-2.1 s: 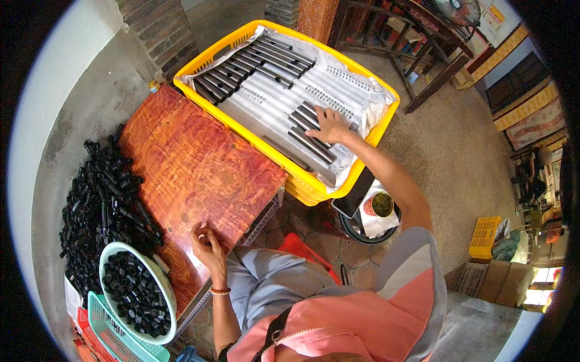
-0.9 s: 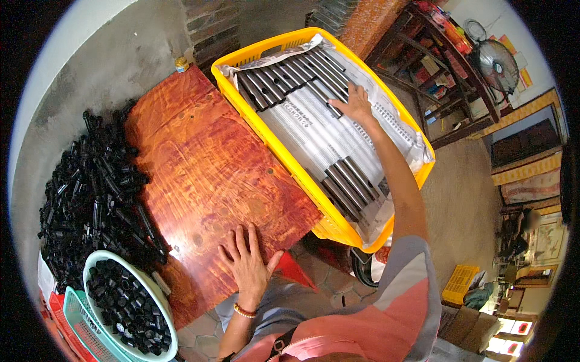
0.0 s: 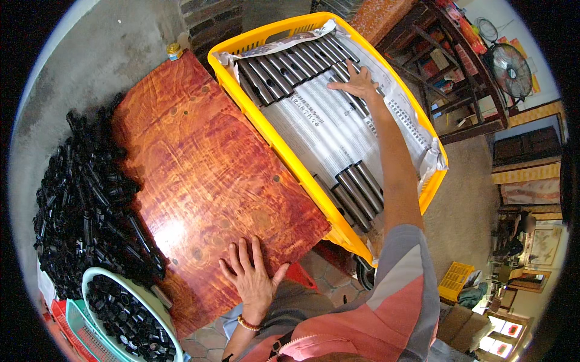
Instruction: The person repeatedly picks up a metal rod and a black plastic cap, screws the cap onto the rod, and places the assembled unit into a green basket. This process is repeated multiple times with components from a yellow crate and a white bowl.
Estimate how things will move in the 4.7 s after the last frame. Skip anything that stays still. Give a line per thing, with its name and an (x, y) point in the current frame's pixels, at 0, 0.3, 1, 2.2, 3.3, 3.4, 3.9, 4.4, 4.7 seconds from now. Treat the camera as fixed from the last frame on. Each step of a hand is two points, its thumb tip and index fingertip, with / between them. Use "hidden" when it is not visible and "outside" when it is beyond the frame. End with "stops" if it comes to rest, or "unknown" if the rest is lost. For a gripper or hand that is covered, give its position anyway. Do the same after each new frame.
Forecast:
gray metal tube with side hole: hidden hidden hidden hidden (378, 165) (381, 159) (319, 218) (220, 301) (201, 299)
bunch of gray metal tubes: (357, 91) (361, 94) (393, 129) (391, 162) (392, 168) stops
left hand: (288, 264)/(253, 240) (286, 264)/(251, 240) (274, 253)/(246, 230) (275, 256)/(247, 232) (283, 255)/(252, 235) (284, 254)/(253, 233) (270, 291)/(246, 264) (225, 307)/(231, 298) (210, 300)/(214, 298)
right hand: (328, 88)/(349, 62) (331, 91)/(345, 65) (359, 134)/(376, 98) (374, 162)/(384, 126) (360, 149)/(357, 143) (371, 147)/(368, 138) (360, 218)/(365, 198) (263, 301)/(259, 297) (206, 259)/(199, 247)

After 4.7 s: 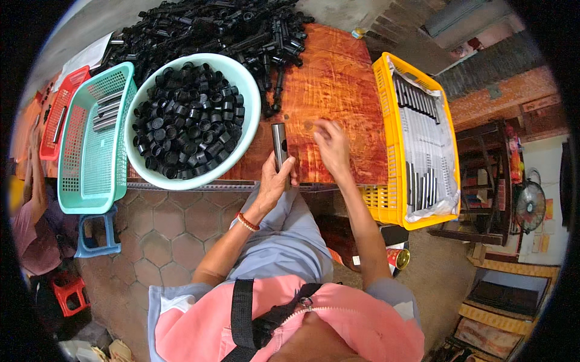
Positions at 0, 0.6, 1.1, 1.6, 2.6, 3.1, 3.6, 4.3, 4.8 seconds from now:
gray metal tube with side hole: (282, 154) (269, 163) (265, 147) (260, 146) (308, 136) (289, 157) (289, 158) (302, 162) (303, 163)
black plastic insert: hidden hidden (297, 91) (327, 127) (340, 130) (351, 131) (343, 164) (325, 189) (326, 198)
black plastic insert: hidden hidden (283, 93) (309, 108) stops
black plastic insert with silver contacts: hidden hidden (278, 96) (304, 111) stops
black plastic insert: hidden hidden (272, 100) (295, 115) stops
black plastic insert with silver contacts: hidden hidden (287, 70) (315, 86) stops
left hand: (292, 157)/(290, 162) (280, 166)/(278, 170) (278, 152)/(277, 155) (273, 150)/(271, 150) (321, 146)/(315, 143) (302, 163)/(299, 161) (298, 161)/(298, 160) (319, 171)/(313, 165) (316, 170)/(318, 168)
right hand: (314, 132)/(316, 122) (254, 109)/(255, 81) (280, 120)/(286, 100) (317, 152)/(333, 130) (349, 145)/(348, 135) (354, 145)/(346, 135) (340, 166)/(347, 155) (318, 192)/(327, 177) (326, 190)/(318, 198)

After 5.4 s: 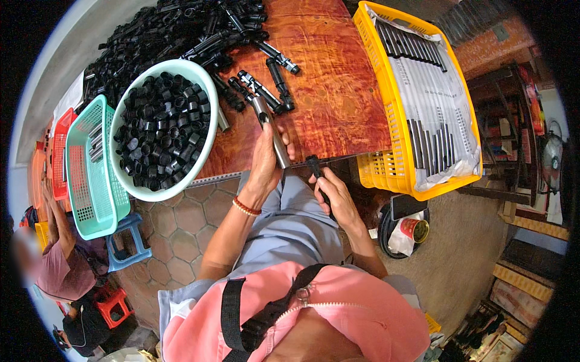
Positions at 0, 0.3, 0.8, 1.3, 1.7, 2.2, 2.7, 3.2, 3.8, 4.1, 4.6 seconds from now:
gray metal tube with side hole: (271, 132) (285, 135) (297, 144) (296, 144) (293, 142) (290, 140) (262, 131) (249, 143) (248, 143) (250, 141) (264, 141)
black plastic insert: (321, 184) (312, 189) (318, 205) (317, 204) (314, 198) (311, 191) (307, 182) (300, 179) (298, 177) (303, 178) (325, 184)
left hand: (265, 123)/(282, 132) (284, 124)/(294, 132) (300, 139)/(306, 144) (297, 138)/(307, 142) (296, 137)/(305, 141) (290, 137)/(302, 140) (262, 119)/(271, 131) (261, 124)/(254, 148) (257, 123)/(255, 145) (250, 117)/(253, 141) (271, 116)/(266, 139)
right hand: (319, 177)/(311, 183) (313, 186)/(306, 195) (313, 184)/(304, 193) (313, 185)/(302, 193) (312, 182)/(302, 192) (311, 179)/(303, 185) (299, 192)/(302, 191) (301, 189)/(313, 182) (303, 185)/(312, 179) (302, 184)/(311, 164) (382, 190)/(365, 148)

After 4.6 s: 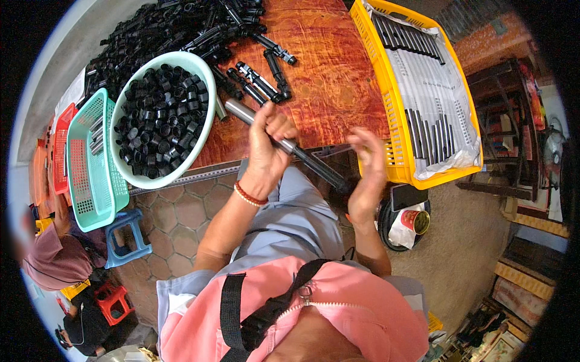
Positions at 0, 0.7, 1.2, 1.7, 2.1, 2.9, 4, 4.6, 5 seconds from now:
gray metal tube with side hole: (261, 126) (292, 140) (277, 137) (274, 136) (274, 137) (273, 96) (274, 114) (278, 121) (280, 125)
black plastic insert: (322, 169) (325, 178) (311, 168) (308, 168) (308, 168) hidden (305, 148) hidden hidden
left hand: (268, 101)/(263, 125) (306, 122)/(301, 143) (287, 114)/(283, 133) (280, 114)/(276, 134) (281, 117)/(278, 137) (311, 97)/(298, 110) (291, 101)/(286, 117) (288, 121)/(275, 124) (291, 127)/(282, 109)
right hand: (379, 170)/(361, 130) (338, 150)/(334, 121) (343, 146)/(332, 136) (302, 176)/(315, 164) (299, 177)/(315, 173) (321, 160)/(334, 143) (319, 163)/(321, 160) (268, 80)/(267, 76) (188, 129)/(176, 128)

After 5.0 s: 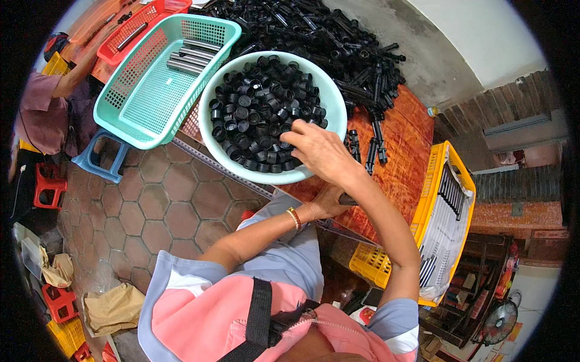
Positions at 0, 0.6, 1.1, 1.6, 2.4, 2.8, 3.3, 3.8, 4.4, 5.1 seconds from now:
gray metal tube with side hole: (346, 199) (346, 198) (353, 202) (354, 201) (360, 209) hidden hidden hidden hidden hidden
black plastic cap: hidden (301, 142) (377, 201) (367, 202) (366, 209) hidden hidden hidden hidden hidden
left hand: (354, 208)/(356, 189) (351, 204)/(352, 194) (359, 207)/(354, 202) (360, 209)/(356, 203) (358, 216)/(359, 208) (353, 223)/(358, 213) (351, 222)/(355, 213) (352, 212)/(353, 203) (352, 218)/(352, 209) (354, 242)/(352, 233)
right hand: (298, 151)/(291, 141) (299, 153)/(295, 137) (374, 208)/(384, 201) (373, 215)/(390, 199) (369, 219)/(372, 198) (329, 202)/(341, 199) (330, 196)/(342, 196) (333, 200)/(344, 194) (324, 209)/(334, 203) (326, 205)/(340, 197)

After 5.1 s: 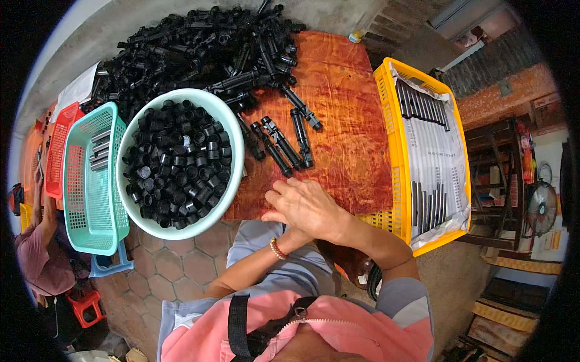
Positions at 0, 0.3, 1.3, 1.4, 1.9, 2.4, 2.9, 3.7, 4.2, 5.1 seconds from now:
gray metal tube with side hole: hidden hidden (271, 189) (219, 206) (94, 184) (112, 159) (101, 163) (99, 178) stops
black plastic cap: hidden hidden (262, 182) (193, 190) (76, 183) hidden hidden hidden hidden hidden
gray metal tube: hidden hidden hidden hidden hidden hidden hidden hidden (443, 204) (452, 193)
left hand: (328, 231)/(321, 222) (313, 211)/(304, 204) (292, 208)/(284, 211) (234, 216)/(235, 215) (92, 175)/(94, 176) (115, 182)/(106, 170) (100, 169)/(100, 166) (172, 193)/(165, 171) (286, 186)/(286, 182) (289, 189)/(287, 186)
right hand: (268, 218)/(280, 201) (268, 217)/(281, 198) (334, 163)/(327, 157) (332, 177)/(332, 168) (325, 185)/(330, 175) (324, 184)/(328, 174) (319, 187)/(323, 176) (331, 196)/(335, 185) (428, 206)/(432, 201) (447, 201)/(455, 184)

